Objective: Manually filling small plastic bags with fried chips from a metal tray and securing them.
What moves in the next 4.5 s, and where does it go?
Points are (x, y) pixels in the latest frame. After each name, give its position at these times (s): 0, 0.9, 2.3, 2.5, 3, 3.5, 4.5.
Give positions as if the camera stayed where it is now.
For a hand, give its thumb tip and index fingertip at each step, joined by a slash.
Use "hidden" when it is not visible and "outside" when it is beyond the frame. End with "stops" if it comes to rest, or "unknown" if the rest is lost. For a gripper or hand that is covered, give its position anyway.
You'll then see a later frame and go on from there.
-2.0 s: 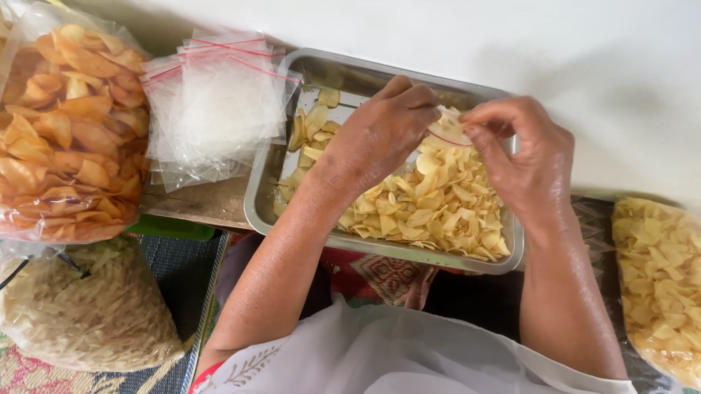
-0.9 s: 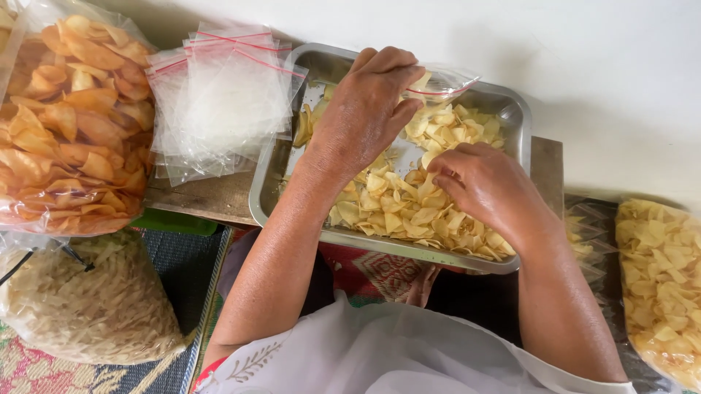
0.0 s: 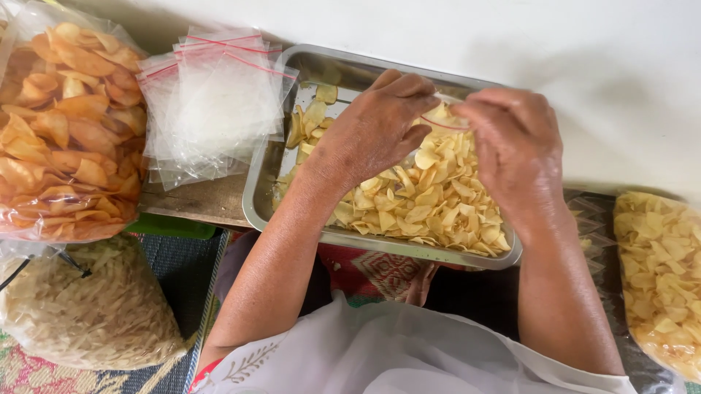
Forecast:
small clear zip bag with red seal: (444, 120) (441, 109) (408, 60) (397, 55) (405, 60) (448, 128) (447, 138)
oval yellow chip: hidden (478, 125) (406, 52) (396, 47) (403, 50) hidden hidden
long pale yellow chip: hidden hidden hidden hidden (355, 167) (476, 131) (453, 134)
left hand: (421, 131)/(432, 102) (419, 120)/(429, 86) (387, 71)/(389, 39) (380, 66)/(378, 34) (385, 68)/(389, 40) (427, 135)/(443, 108) (436, 148)/(447, 127)
right hand: (474, 108)/(461, 113) (487, 115)/(502, 106) (398, 155)/(383, 149) (328, 173)/(331, 140) (375, 170)/(358, 157) (495, 115)/(503, 108) (475, 115)/(475, 129)

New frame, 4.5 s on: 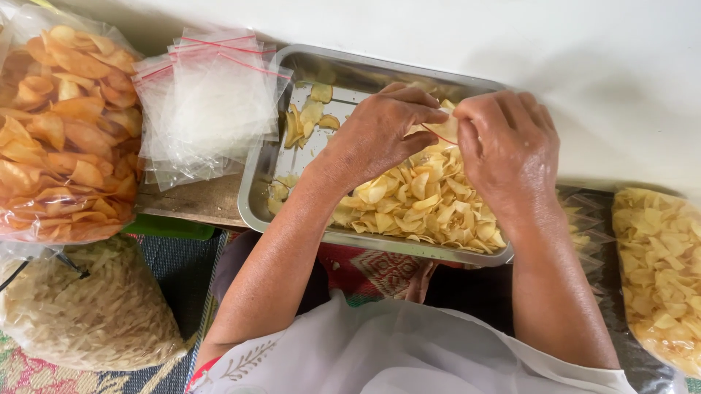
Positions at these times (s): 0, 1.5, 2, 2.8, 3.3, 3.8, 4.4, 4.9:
small clear zip bag with red seal: (441, 131) (433, 120) (445, 133) (448, 138) (446, 145) (447, 118) (438, 110) (438, 112)
left hand: (431, 142)/(441, 120) (417, 115)/(421, 104) (426, 136)/(441, 121) (426, 140)/(442, 121) (441, 148)/(453, 145) (427, 112)/(440, 96) (422, 102)/(435, 87) (418, 105)/(433, 90)
right hand: (469, 107)/(469, 121) (468, 159)/(464, 150) (475, 130)/(478, 122) (490, 124)/(491, 120) (465, 138)/(475, 138) (497, 193)/(489, 183) (480, 156)/(468, 143) (423, 172)/(442, 148)

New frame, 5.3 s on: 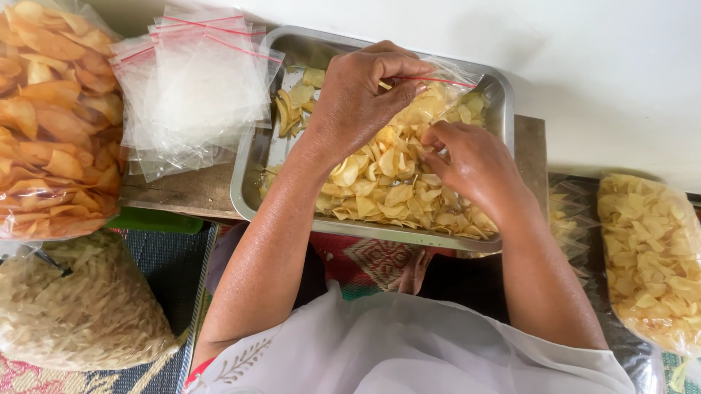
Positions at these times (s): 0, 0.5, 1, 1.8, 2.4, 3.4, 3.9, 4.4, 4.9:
small clear zip bag with red seal: (432, 96) (441, 103) (435, 109) (450, 132) (444, 125) (440, 123) (439, 122) (440, 129) (438, 130)
small yellow chip: hidden hidden (466, 152) (486, 92) (473, 98) hidden hidden hidden hidden
left hand: (416, 89)/(429, 73) (420, 97)/(432, 80) (420, 104)/(431, 86) (428, 134)/(448, 120) (426, 131)/(443, 109) (434, 128)/(457, 96) (428, 125)/(456, 76) (440, 118)/(436, 108) (426, 131)/(411, 117)
right hand: (428, 160)/(432, 145) (440, 165)/(440, 141) (473, 162)/(467, 144) (481, 106)/(496, 80) (467, 108)/(485, 90) (459, 122)/(457, 119) (458, 136)/(461, 105) (461, 134)/(479, 130) (467, 140)/(469, 124)

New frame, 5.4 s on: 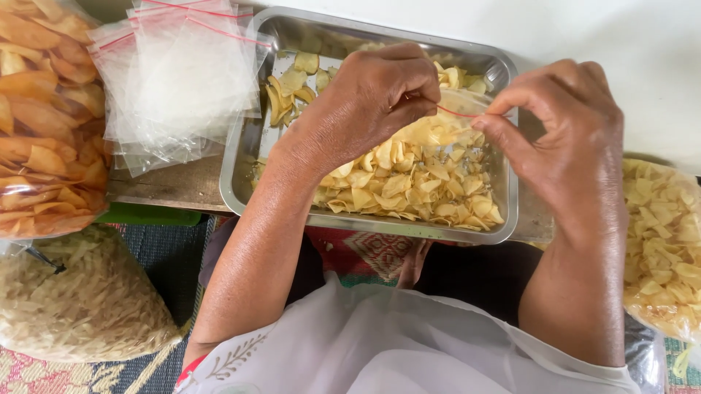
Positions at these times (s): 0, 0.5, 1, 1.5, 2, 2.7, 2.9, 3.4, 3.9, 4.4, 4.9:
small clear zip bag with red seal: (440, 120) (441, 101) (441, 101) (437, 101) (442, 100) (434, 104) (434, 105) (433, 111) (439, 87) (438, 89) (438, 105)
small yellow chip: hidden hidden hidden (461, 163) (504, 101) hidden hidden hidden hidden hidden hidden
left hand: (433, 112)/(424, 104) (419, 88)/(411, 89) (411, 86)/(418, 78) (412, 83)/(413, 80) (413, 82)/(432, 68) (413, 86)/(436, 79) (418, 86)/(434, 80) (431, 92)/(441, 82) (409, 69)/(418, 69) (407, 74)/(413, 69) (423, 87)/(431, 77)
right hand: (481, 114)/(504, 117) (461, 181)/(461, 152) (441, 197)/(437, 173) (462, 170)/(454, 154) (498, 104)/(506, 85) (467, 73)/(452, 65) (469, 78)/(453, 64) (455, 83)/(457, 82) (411, 160)/(380, 141) (419, 152)/(411, 142) (478, 90)/(482, 78)

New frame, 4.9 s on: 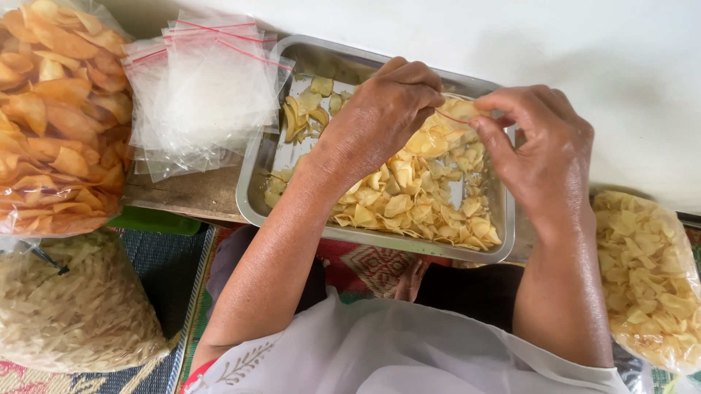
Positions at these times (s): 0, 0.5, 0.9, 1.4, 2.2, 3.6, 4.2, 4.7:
small clear zip bag with red seal: (444, 129) (436, 134) (437, 121) (439, 119) (440, 122) (439, 120) (441, 131) (431, 122)
small yellow chip: hidden hidden hidden hidden hidden (445, 180) (472, 106) hidden
left hand: (430, 112)/(438, 104) (429, 112)/(437, 107) (419, 96)/(420, 98) (420, 99)/(422, 99) (421, 101)/(422, 101) (423, 100)/(423, 100) (433, 116)/(433, 113) (416, 100)/(422, 96)
right hand: (480, 117)/(484, 108) (458, 113)/(459, 108) (452, 162)/(444, 162) (427, 203)/(414, 192) (463, 178)/(467, 177) (453, 185)/(451, 175) (467, 110)/(483, 100) (479, 121)/(472, 127)

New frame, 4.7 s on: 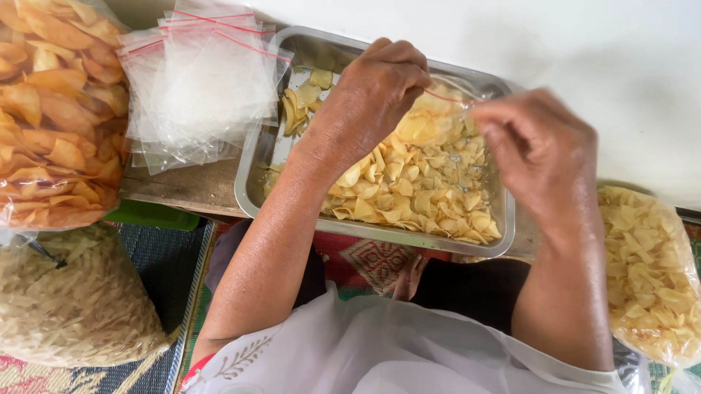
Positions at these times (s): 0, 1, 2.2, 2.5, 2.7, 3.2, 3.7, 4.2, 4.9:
small clear zip bag with red seal: (435, 114) (431, 105) (449, 140) (450, 143) (449, 144) (451, 137) (438, 141) (432, 116) (435, 114)
bunch of yellow chips: hidden hidden (494, 127) (488, 133) (490, 128) (473, 120) hidden hidden hidden
left hand: (420, 91)/(426, 87) (411, 80)/(412, 84) (444, 121)/(447, 117) (446, 125)/(448, 122) (446, 124)/(449, 120) (448, 126)/(454, 120) (443, 124)/(451, 117) (423, 84)/(427, 88) (419, 90)/(415, 98)
right hand: (484, 112)/(476, 119) (420, 181)/(408, 162) (516, 144)/(513, 133) (512, 149)/(507, 129) (515, 143)/(510, 125) (486, 135)/(487, 114) (464, 127)/(470, 128) (472, 178)/(471, 162) (439, 196)/(429, 171)

